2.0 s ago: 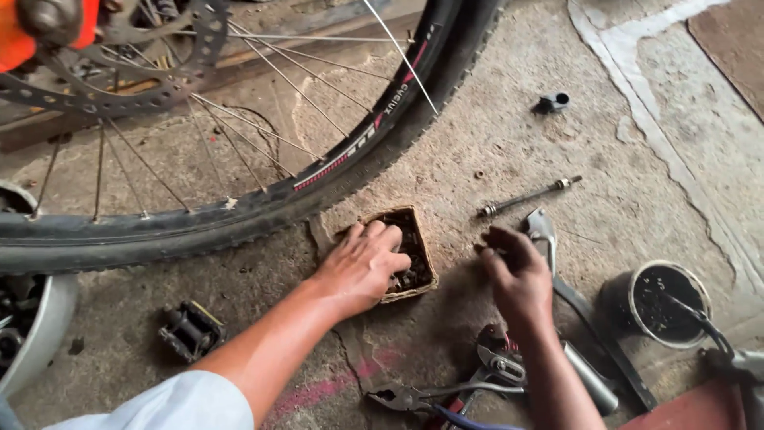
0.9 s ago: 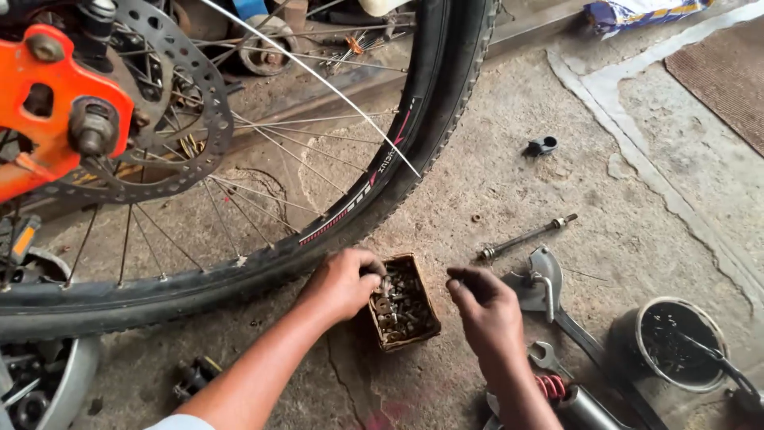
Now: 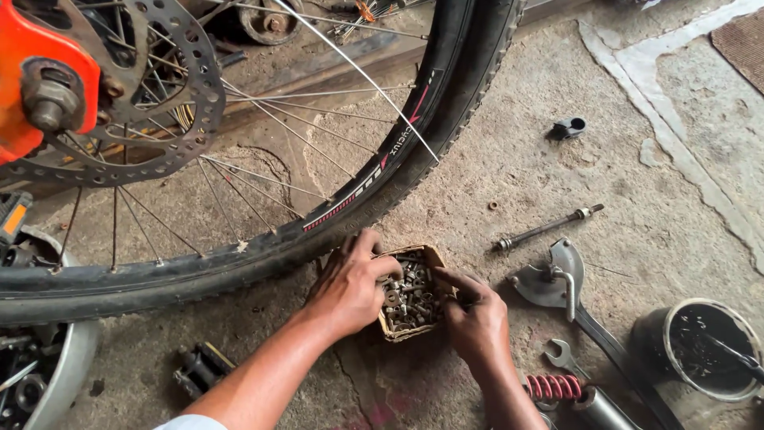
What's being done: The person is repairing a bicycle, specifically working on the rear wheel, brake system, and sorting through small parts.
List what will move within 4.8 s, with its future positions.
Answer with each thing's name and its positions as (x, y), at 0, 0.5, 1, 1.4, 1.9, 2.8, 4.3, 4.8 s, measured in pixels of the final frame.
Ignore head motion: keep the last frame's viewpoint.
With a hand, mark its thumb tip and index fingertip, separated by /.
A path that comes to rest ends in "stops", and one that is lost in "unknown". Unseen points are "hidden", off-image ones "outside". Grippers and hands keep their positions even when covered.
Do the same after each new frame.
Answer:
small orange cardboard parts box: (409, 294) (412, 292) (413, 294) (399, 247) (273, 211) (253, 233) (260, 247) (250, 233)
left hand: (370, 289)/(391, 281) (382, 296)/(389, 289) (384, 282)/(388, 246) (380, 267)/(350, 255) (245, 302)/(254, 180) (231, 326)/(253, 208) (233, 347)/(251, 213) (231, 341)/(232, 202)
right hand: (446, 299)/(439, 268) (446, 300)/(439, 269) (449, 299)/(441, 271) (445, 262)/(440, 226) (428, 196)/(423, 153) (287, 280)/(269, 231) (305, 225)/(299, 173) (338, 219)/(352, 166)

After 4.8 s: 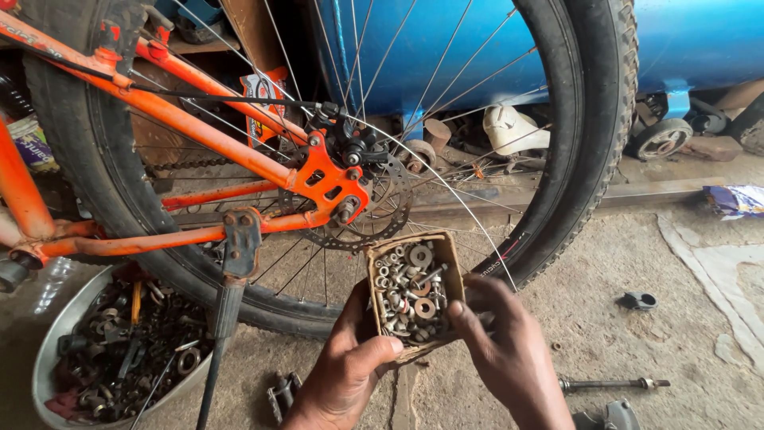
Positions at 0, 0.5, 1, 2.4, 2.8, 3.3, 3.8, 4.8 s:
small orange cardboard parts box: (415, 294) (410, 307) (410, 308) (397, 293) (396, 291) (396, 292) (402, 300) (423, 369)
left hand: (392, 346)/(397, 275) (382, 332)/(394, 291) (376, 343)/(393, 295) (344, 291)/(360, 278) (343, 291)/(357, 274) (346, 294)/(361, 267) (351, 299)/(367, 276) (393, 352)/(404, 310)
right hand: (454, 302)/(465, 275) (460, 298)/(463, 291) (463, 297)/(463, 290) (373, 358)/(371, 314) (389, 350)/(383, 323) (420, 332)/(409, 321) (507, 312)/(510, 291) (466, 354)/(452, 335)

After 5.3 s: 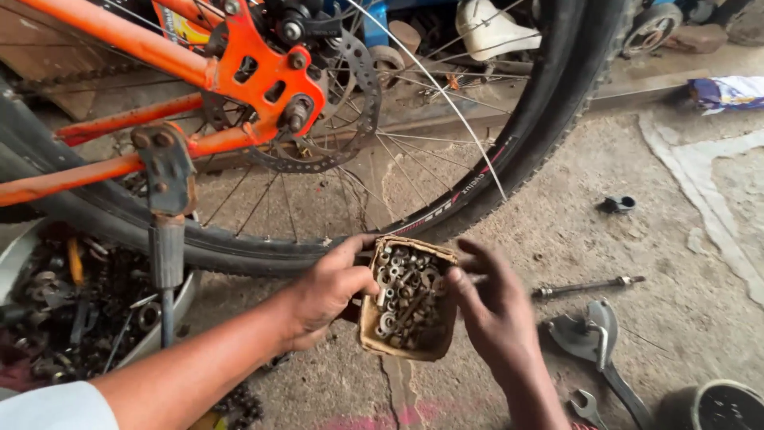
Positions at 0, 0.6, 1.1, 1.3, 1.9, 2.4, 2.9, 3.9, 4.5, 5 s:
small orange cardboard parts box: (409, 299) (411, 288) (406, 286) (406, 281) (404, 279) (405, 280) (403, 277) (406, 284) (409, 318) (401, 304)
left hand: (375, 287)/(389, 250) (375, 280)/(393, 243) (371, 281)/(393, 245) (368, 275)/(393, 239) (365, 274)/(384, 234) (365, 276)/(388, 235) (362, 276)/(387, 233) (362, 280)/(383, 234) (382, 267)/(386, 251) (369, 247)/(385, 255)
right hand: (449, 274)/(452, 240) (418, 287)/(427, 232) (416, 307)/(396, 264) (431, 309)/(407, 281) (438, 286)/(435, 261) (438, 280)/(445, 242) (396, 307)/(387, 266) (450, 271)/(457, 246) (450, 278)/(452, 276) (453, 276)/(448, 251)

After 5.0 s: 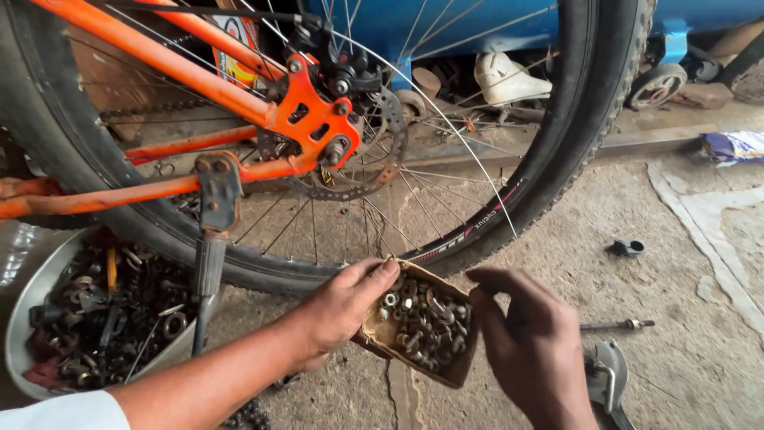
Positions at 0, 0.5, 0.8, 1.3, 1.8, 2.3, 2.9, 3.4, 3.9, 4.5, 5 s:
small orange cardboard parts box: (419, 321) (422, 299) (417, 301) (417, 291) (417, 286) (416, 280) (421, 286) (419, 284) (431, 321) (430, 322) (447, 335)
left hand: (395, 264)/(405, 275) (382, 256)/(399, 271) (377, 250)/(396, 259) (374, 247)/(396, 257) (370, 246)/(390, 251) (370, 242)/(388, 244) (374, 246)/(392, 251) (372, 246)/(390, 246) (406, 301)/(392, 287) (406, 312)/(394, 299) (443, 366)/(425, 340)
right hand: (470, 297)/(467, 274) (413, 336)/(390, 299) (455, 304)/(445, 287) (433, 332)/(416, 282) (436, 343)/(404, 306) (435, 334)/(415, 303) (451, 323)/(437, 256) (489, 277)/(499, 255) (477, 322)/(459, 342) (512, 338)/(513, 325) (500, 334)/(484, 311)

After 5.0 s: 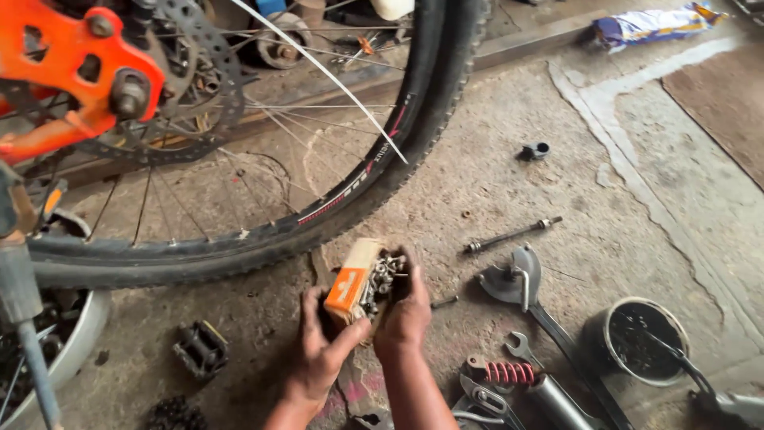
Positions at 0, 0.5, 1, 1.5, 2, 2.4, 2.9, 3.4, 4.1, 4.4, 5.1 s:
small orange cardboard parts box: (361, 283) (371, 287) (343, 297) (315, 291) (293, 295) (293, 287) (294, 276) (299, 277) (327, 285) (368, 299) (335, 295)
handful of nuts, bolts and washers: (387, 277) (395, 290) (396, 291) (402, 290) (385, 295) (391, 291) (387, 274) (420, 274) stops
left hand: (358, 315)/(340, 293) (370, 306)/(355, 301) (314, 304)/(328, 287) (268, 298)/(298, 280) (243, 304)/(275, 283) (245, 298)/(277, 276) (247, 291)/(276, 269) (250, 293)/(279, 269) (293, 305)/(317, 273) (377, 336)/(348, 294) (295, 320)/(319, 286)
right hand: (418, 269)/(402, 248) (422, 272)/(401, 255) (431, 280)/(411, 256) (432, 279)/(408, 253) (427, 273)/(413, 258) (472, 285)/(461, 269) (366, 325)/(379, 278) (428, 322)/(428, 305) (389, 264)/(382, 241) (399, 278)/(375, 274) (413, 275)/(400, 250)

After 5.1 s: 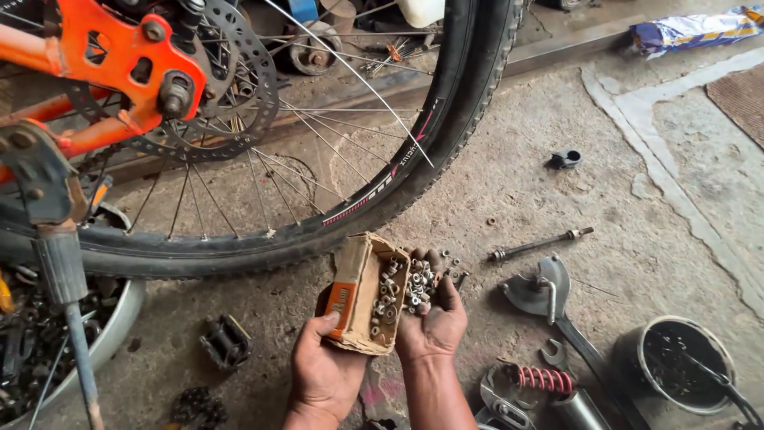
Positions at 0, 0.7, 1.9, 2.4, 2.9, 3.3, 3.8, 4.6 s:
small orange cardboard parts box: (368, 294) (360, 290) (417, 296) (354, 289) (363, 289) (321, 317) stops
handful of nuts and washers: (419, 284) (424, 291) hidden (416, 304) (424, 300) (427, 299) (424, 286) (448, 269)
left hand: (330, 315)/(353, 284) (325, 313)/(343, 279) (421, 332)/(401, 290) (318, 311)/(336, 282) (328, 310)/(342, 276) (266, 326)/(295, 327) (344, 268)/(388, 247) (336, 255)/(386, 218)
right hand: (446, 278)/(433, 252) (453, 281)/(438, 249) (444, 295)/(426, 280) (444, 293)/(431, 266) (454, 293)/(438, 264) (456, 292)/(442, 263) (467, 268)/(435, 231) (497, 254)/(478, 211)

